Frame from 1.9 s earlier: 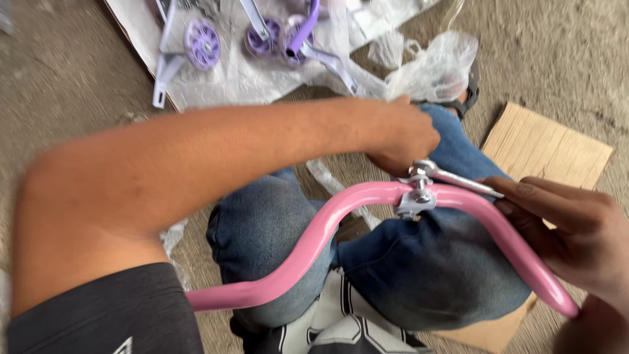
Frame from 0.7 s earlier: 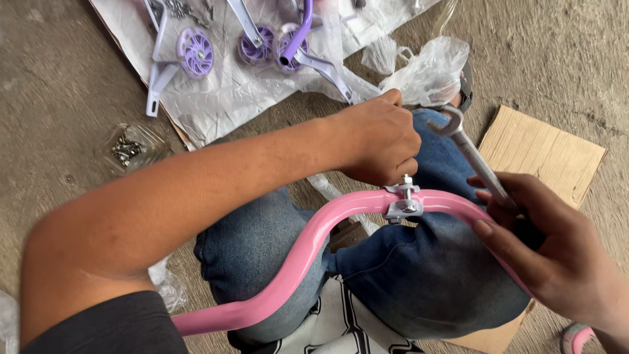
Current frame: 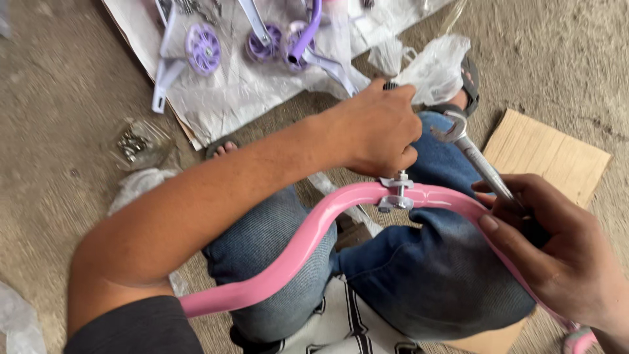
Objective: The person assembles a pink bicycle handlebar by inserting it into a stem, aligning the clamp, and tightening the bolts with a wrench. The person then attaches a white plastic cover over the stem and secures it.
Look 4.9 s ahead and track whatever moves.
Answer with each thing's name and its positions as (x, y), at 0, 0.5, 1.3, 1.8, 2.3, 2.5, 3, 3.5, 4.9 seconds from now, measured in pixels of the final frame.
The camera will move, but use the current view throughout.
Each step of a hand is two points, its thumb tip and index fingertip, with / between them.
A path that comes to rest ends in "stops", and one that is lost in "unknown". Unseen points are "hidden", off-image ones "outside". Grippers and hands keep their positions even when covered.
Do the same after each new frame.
silver wrench: (482, 165) (468, 165) (459, 173) (454, 179) (452, 177) (451, 178) (463, 178) (448, 186) (476, 192)
left hand: (407, 155)/(388, 146) (406, 151)/(389, 147) (412, 157)/(396, 155) (410, 160)/(398, 158) (408, 159)/(401, 156) (404, 159)/(394, 155) (409, 154)/(389, 154) (405, 154)/(387, 156) (416, 158)/(399, 156)
right hand: (485, 222)/(482, 190) (478, 218)/(472, 187) (477, 225)/(468, 195) (473, 224)/(461, 203) (471, 223)/(459, 199) (473, 218)/(460, 200) (497, 188)/(483, 175) (487, 203)/(469, 179) (520, 217)/(503, 186)

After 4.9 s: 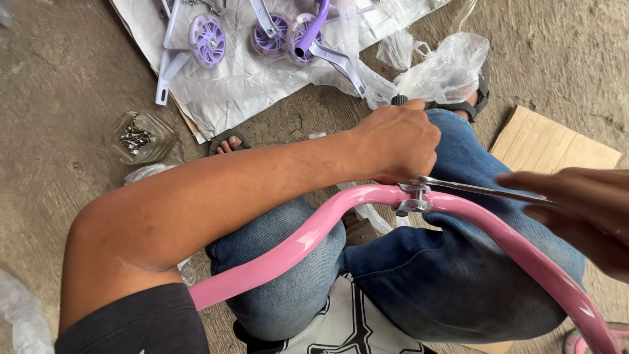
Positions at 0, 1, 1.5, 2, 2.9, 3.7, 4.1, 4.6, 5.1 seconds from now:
pink handlebar with silver stem: (405, 197) (406, 198) (357, 204) (404, 209) (407, 198) (317, 233) (410, 193) (432, 58) outside
silver wrench: (486, 191) (500, 182) (469, 157) (425, 122) (490, 183) hidden hidden outside outside
left hand: (426, 155)/(408, 153) (428, 156)/(409, 152) (416, 170)/(407, 163) (422, 169)/(412, 173) (427, 156)/(411, 152) (416, 192)/(415, 172) (421, 158)/(411, 146) unknown
right hand: (533, 217)/(515, 186) (555, 193)/(535, 171) (402, 203)/(401, 165) (424, 136)/(433, 115) (559, 191)/(537, 179) (378, 211)/(372, 197) (426, 149)/(417, 138) outside outside

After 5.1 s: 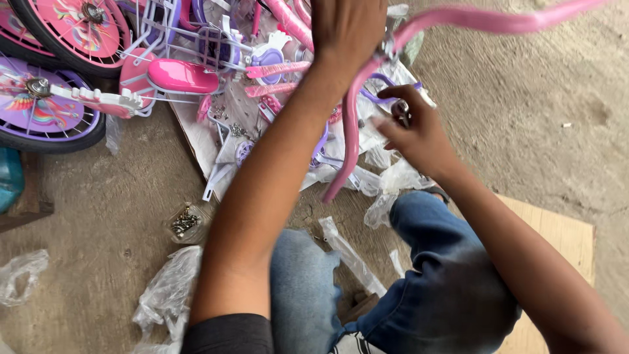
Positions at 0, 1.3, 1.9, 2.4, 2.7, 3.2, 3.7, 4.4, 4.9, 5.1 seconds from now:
pink handlebar with silver stem: (383, 54) (306, 140) (350, 147) (359, 160) (361, 162) (370, 157) (373, 160) (379, 168) (384, 173) (386, 177)
left hand: (379, 11)/(369, 20) (299, 163)/(290, 156) (351, 172)/(343, 179) (358, 184)/(347, 189) (359, 186)/(349, 192) (366, 185)/(354, 190) (368, 189)/(357, 194) (374, 195)/(363, 201) (379, 203)/(365, 212) (380, 204)/(366, 210)
right hand: (376, 121)/(383, 102) (369, 206)/(372, 201) (392, 145)/(417, 138) (416, 166)/(422, 159) (419, 179)/(422, 163) (419, 168)/(427, 161) (419, 174)/(427, 163) (424, 184)/(436, 179) (434, 192)/(441, 184) (434, 199)/(437, 190)

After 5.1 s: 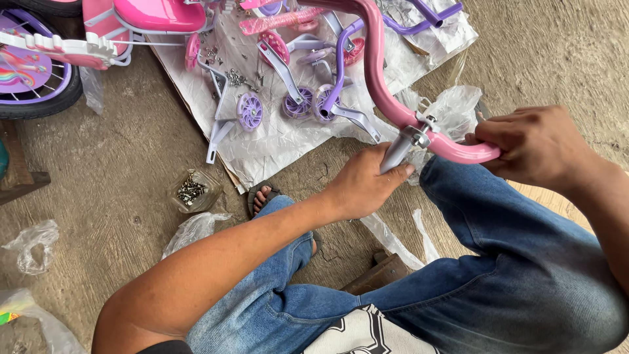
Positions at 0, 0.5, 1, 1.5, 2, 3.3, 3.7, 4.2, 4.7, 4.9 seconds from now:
pink handlebar with silver stem: (420, 132) (421, 133) (419, 138) (423, 143) (400, 145) (421, 124) (415, 136) (407, 146) (404, 161) (403, 160)
left hand: (414, 168)/(395, 174) (418, 173)/(405, 180) (418, 176)/(406, 185) (418, 182)/(400, 189) (398, 171)/(390, 166) (422, 156)/(418, 102) (409, 158)/(409, 121) (394, 159)/(402, 133) (375, 128)/(400, 97) (376, 126)/(387, 98)
right hand: (477, 157)/(482, 146) (481, 153)/(488, 142) (488, 159)/(493, 136) (484, 143)/(515, 143) (460, 138)/(488, 134) (418, 148)/(403, 128) (416, 158)/(404, 138) (415, 166)/(413, 150) (412, 180)/(410, 161) (413, 180)/(408, 164)

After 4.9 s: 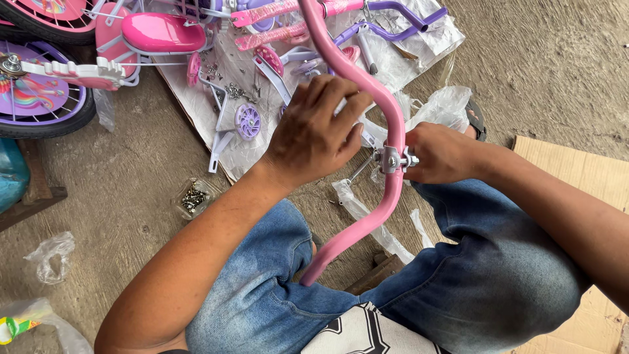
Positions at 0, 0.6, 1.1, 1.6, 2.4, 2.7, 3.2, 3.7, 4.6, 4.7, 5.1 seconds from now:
pink handlebar with silver stem: (393, 159) (442, 87) (462, 59) (412, 86) (397, 77) (384, 82) (386, 80) (392, 89) (352, 100) (345, 100) (325, 100)
left hand: (358, 126)/(364, 99) (316, 65)/(298, 53) (334, 86)/(323, 54) (372, 118)/(343, 105) (359, 87)/(326, 100) (337, 88)/(314, 105) (342, 86)/(320, 99) (338, 90)/(318, 108) (317, 103)/(288, 111) (302, 102)/(285, 113) (300, 112)/(273, 118)
right hand: (404, 178)/(398, 163) (420, 100)/(418, 89) (434, 70)/(435, 79) (396, 105)/(397, 99) (414, 144)/(402, 74) (469, 105)/(478, 20) (438, 124)/(419, 59) (413, 142)/(411, 98) (401, 191)/(404, 175) (371, 208)/(383, 187) (362, 217)/(372, 204)

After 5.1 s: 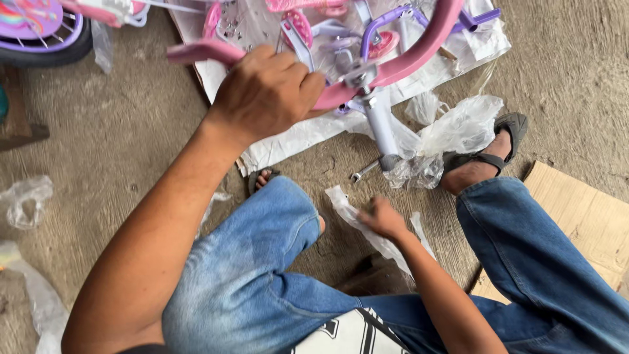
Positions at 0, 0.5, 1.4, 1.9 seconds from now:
pink handlebar with silver stem: (361, 81) (374, 106) (387, 98) (397, 99)
silver wrench: (369, 168) (369, 177) (612, 147) hidden
left hand: (330, 89)/(299, 89) (328, 87)/(303, 102) (328, 77)/(303, 93) (339, 77)/(313, 96)
right hand: (360, 209)/(373, 197) (353, 179)/(362, 174) (464, 156)/(448, 158) (423, 184)/(407, 191)

